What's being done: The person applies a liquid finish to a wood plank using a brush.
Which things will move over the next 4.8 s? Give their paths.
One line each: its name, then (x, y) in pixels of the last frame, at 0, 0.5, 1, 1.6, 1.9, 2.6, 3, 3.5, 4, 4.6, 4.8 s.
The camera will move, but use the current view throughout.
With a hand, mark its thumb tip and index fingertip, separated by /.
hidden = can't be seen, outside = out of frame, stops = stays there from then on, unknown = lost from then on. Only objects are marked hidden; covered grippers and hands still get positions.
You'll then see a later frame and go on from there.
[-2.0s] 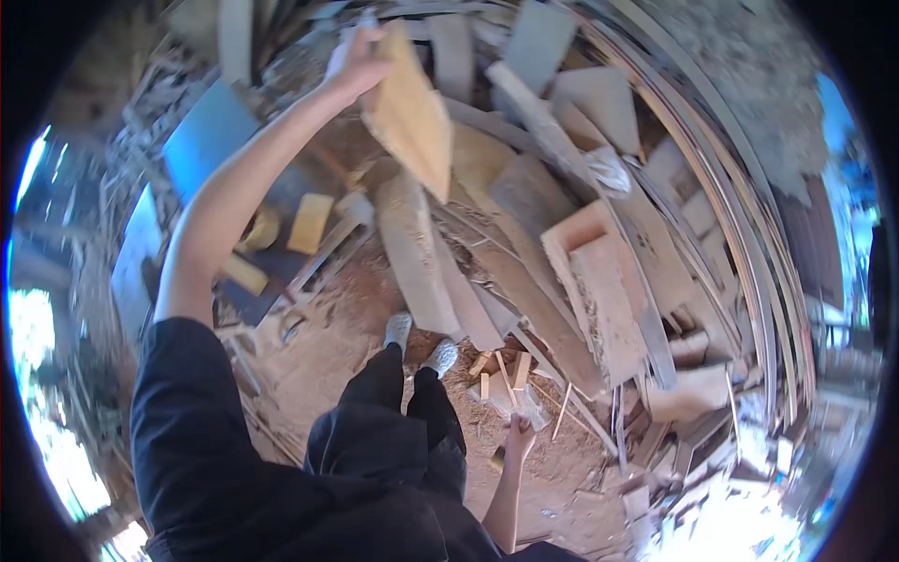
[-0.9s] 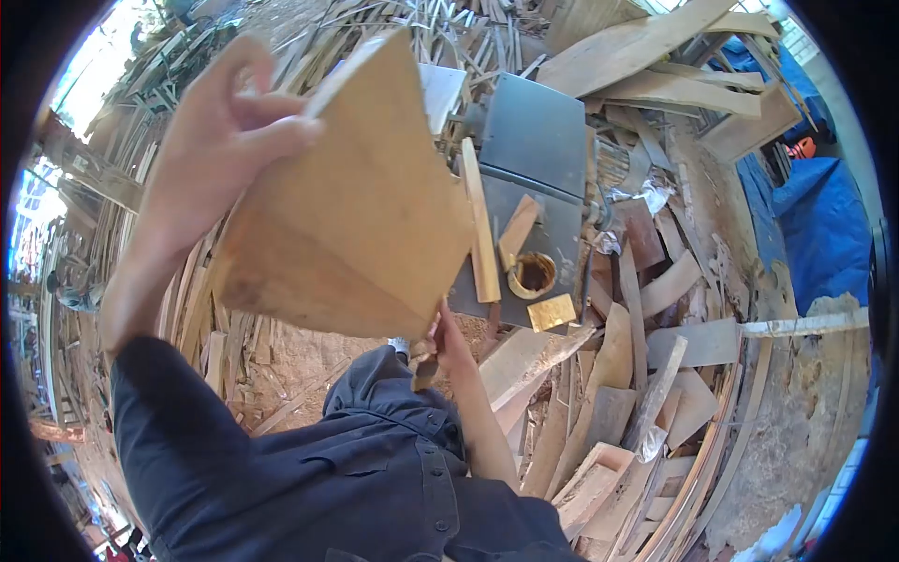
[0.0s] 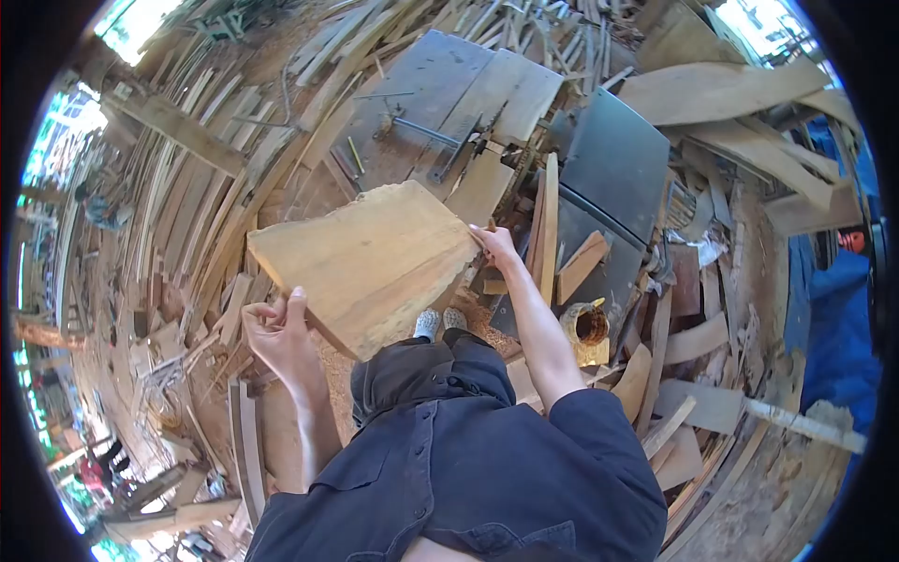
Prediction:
rough-edged wood plank: (365, 267) (418, 263) (420, 271) (425, 268) (426, 268) (422, 278) (426, 277) (430, 273) (427, 271) (428, 270) (444, 270)
wide wooden-handled paintbrush: (480, 254) (507, 214) (487, 227) (475, 267) (525, 190) (608, 286) hidden hidden hidden hidden hidden
left hand: (297, 291)/(277, 312) (363, 303)/(331, 300) (359, 327)/(338, 315) (366, 318)/(349, 306) (371, 316)/(349, 311) (359, 335)/(351, 321) (357, 338)/(360, 310) (359, 339)/(357, 313) (362, 340)/(351, 324) (367, 337)/(351, 328) (378, 336)/(362, 318)
right hand: (468, 225)/(474, 236) (509, 201)/(506, 206) (481, 225)/(485, 224) (483, 238)/(477, 245) (517, 186)/(518, 189) (628, 263)/(618, 268) (588, 323)/(619, 312) (573, 326)/(615, 311) (588, 321)/(615, 308) (591, 324)/(606, 325) (587, 328)/(618, 308)

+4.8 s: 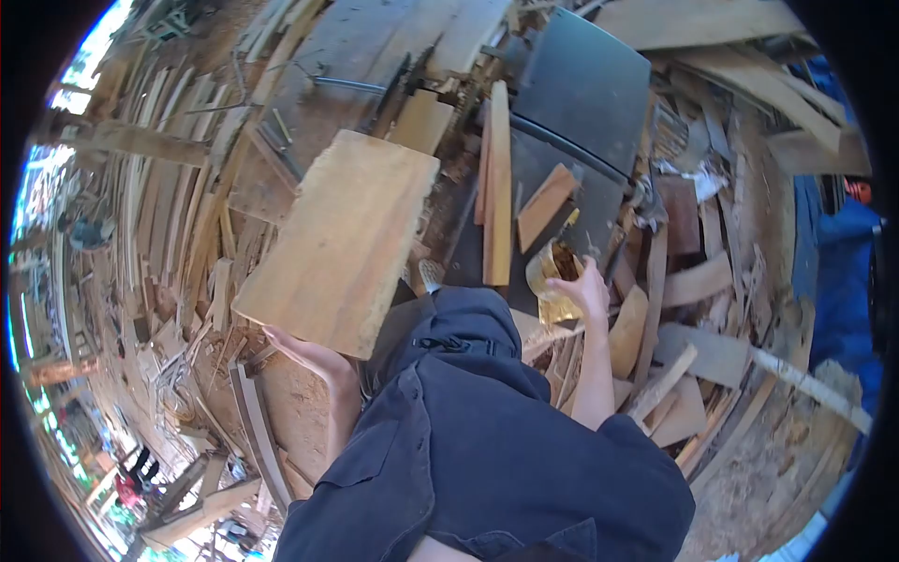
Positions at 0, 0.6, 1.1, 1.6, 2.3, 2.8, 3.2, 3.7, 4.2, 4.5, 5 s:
rough-edged wood plank: (341, 243) (351, 241) (349, 241) (350, 241) (346, 240) (318, 249) (283, 257) (260, 270) (280, 238) (290, 243) (288, 249)
wide wooden-handled paintbrush: hidden hidden (556, 317) (552, 321) (562, 290) (465, 171) (444, 139) (482, 120) (480, 110) (476, 111) (459, 92)
stained can of wood finish: (555, 270) (553, 258) (549, 258) (543, 265) (544, 221) (423, 114) stops
left hand: (265, 333)/(267, 309) (273, 333)/(270, 311) (273, 331)/(271, 313) (273, 331)/(267, 313) (271, 333)/(271, 312) (302, 317)/(258, 302) (292, 309)/(260, 284) (268, 308)/(232, 289) (285, 295)/(275, 278) (292, 299)/(282, 276) (280, 300)/(283, 276)
right hand: (549, 283)/(589, 256) (549, 269)/(581, 272) (570, 266)/(573, 269) (549, 282)/(550, 299) (556, 246)/(556, 241) (437, 125)/(437, 130) (423, 127)/(429, 128) (455, 104)/(465, 102) (464, 90)/(473, 99) (461, 95)/(467, 97) (443, 72)/(463, 87)

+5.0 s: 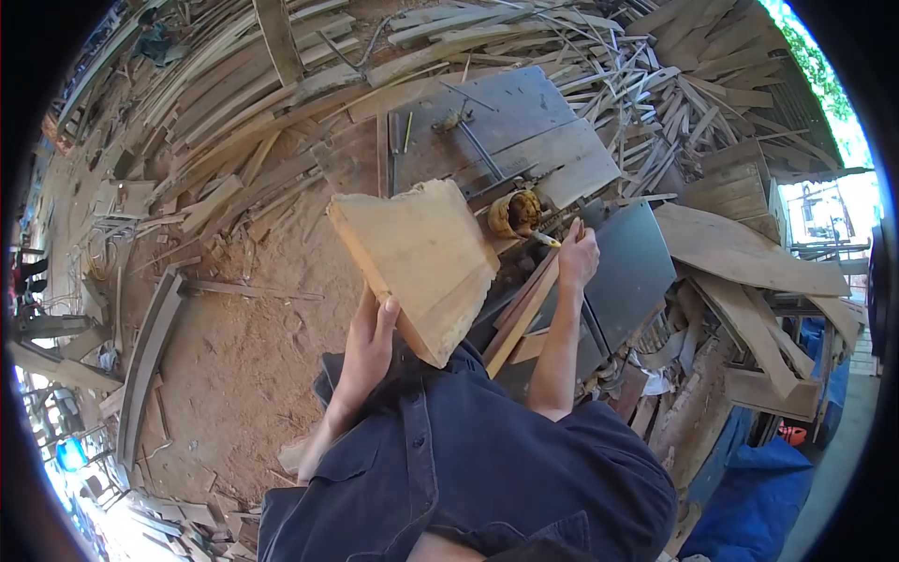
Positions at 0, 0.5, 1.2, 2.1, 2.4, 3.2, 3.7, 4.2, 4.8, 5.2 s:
rough-edged wood plank: (421, 264) (416, 269) (404, 272) (405, 275) (402, 276) (401, 281) (397, 280) (392, 287) (385, 277) (386, 276)
wide wooden-handled paintbrush: (575, 239) (549, 209) (511, 211) (533, 205) (526, 209) (519, 211) (525, 210) (393, 224) (461, 191) (436, 185)
left hand: (389, 299)/(389, 276) (383, 306)/(385, 281) (386, 308)/(375, 278) (391, 308)/(371, 273) (389, 310)/(369, 275) (385, 312)/(364, 276) (380, 312)/(354, 278) (368, 317)/(345, 285) (370, 314)/(338, 294) (382, 316)/(340, 298)
right hand: (578, 219)/(577, 237) (553, 183)/(547, 198) (489, 217)/(526, 207) (535, 178)/(538, 198) (529, 181)/(525, 201) (511, 191)/(520, 201) (520, 191)/(527, 194) (387, 208)/(397, 216) (459, 170)/(461, 173) (440, 165)/(439, 175)

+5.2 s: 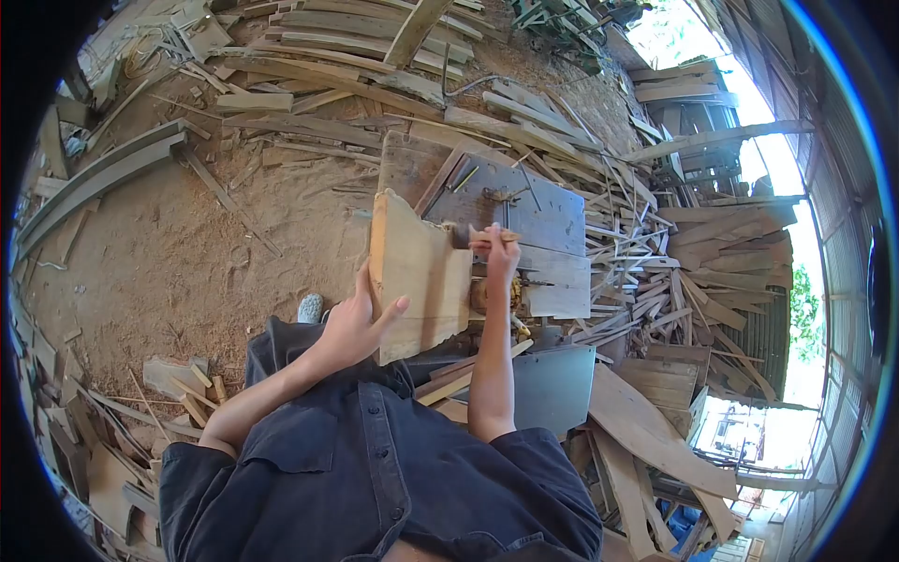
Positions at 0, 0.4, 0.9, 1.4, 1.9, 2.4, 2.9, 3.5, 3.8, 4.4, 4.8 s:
wide wooden-handled paintbrush: (480, 236) (493, 246) (478, 250) (485, 257) (493, 265) (503, 252) (494, 263) (448, 252) (431, 238) (461, 249) (424, 239)
left hand: (401, 303)/(365, 265) (401, 307)/(363, 266) (400, 304)/(369, 266) (398, 312)/(367, 266) (385, 320)/(362, 276) (380, 325)/(363, 282) (382, 324)/(367, 279) (398, 314)/(378, 277) (394, 318)/(377, 276) (384, 318)/(369, 275) (381, 317)/(366, 275)
right hand: (496, 225)/(487, 231) (504, 232)/(500, 237) (507, 236)/(498, 240) (485, 245)/(484, 249) (502, 253)/(497, 257) (508, 240)/(504, 248) (505, 248)/(497, 258) (457, 243)/(449, 245) (464, 232)/(451, 234) (469, 242)/(464, 248) (456, 229)/(442, 231)

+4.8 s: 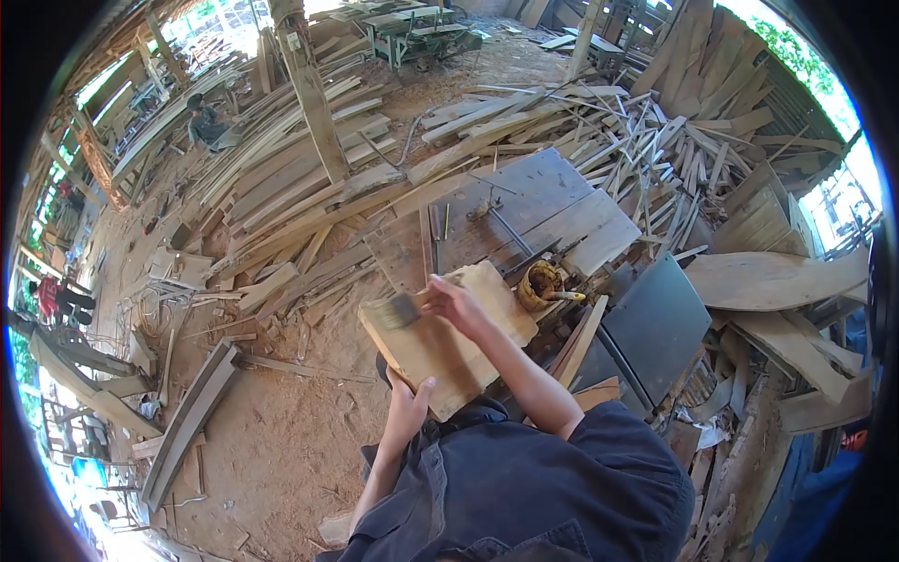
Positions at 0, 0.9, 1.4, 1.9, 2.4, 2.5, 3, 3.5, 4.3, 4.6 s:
wide wooden-handled paintbrush: (420, 302) (392, 316) (521, 279) (460, 289) (423, 291) (442, 289) (466, 299) (441, 296) (502, 262) (489, 255)
right hand: (436, 276)/(429, 285) (407, 289)/(401, 290) (520, 260)/(523, 264) (456, 281)/(459, 279) (410, 291)/(404, 290) (434, 283)/(430, 282) (457, 292)/(458, 286) (424, 298)/(419, 291) (495, 260)/(502, 263) (492, 247)/(496, 257)

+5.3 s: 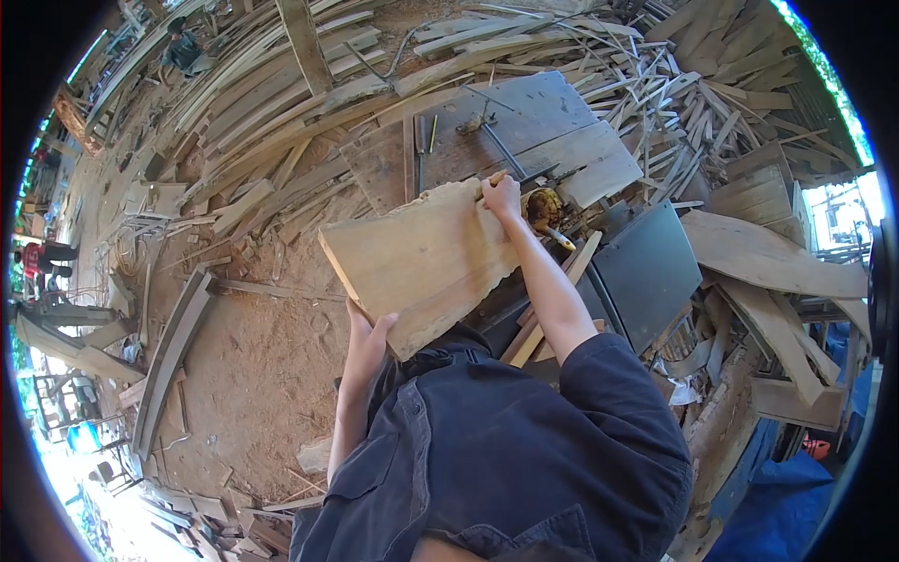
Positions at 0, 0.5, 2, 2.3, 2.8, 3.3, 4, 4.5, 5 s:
rough-edged wood plank: (421, 263) (421, 263) (421, 261) (420, 265) (414, 265) (413, 271) (408, 275) (409, 278) (402, 271)
wide wooden-handled paintbrush: (492, 185) (527, 274) (479, 290) (537, 250) (432, 320) (479, 272) (442, 250) (475, 195) (464, 246)
left hand: (391, 315)/(363, 284) (391, 316)/(363, 284) (372, 298)/(365, 282) (365, 301)/(365, 283) (353, 299)/(381, 289) (357, 301)/(373, 285) (360, 302)/(378, 289) (351, 310)/(368, 294) (366, 315)/(354, 290)
right hand: (487, 178)/(489, 186) (525, 263)/(532, 270) (480, 285)/(475, 280) (525, 250)/(525, 249) (443, 311)/(435, 311) (469, 272)/(469, 272) (428, 250)/(433, 251) (463, 190)/(467, 193) (461, 240)/(459, 242)

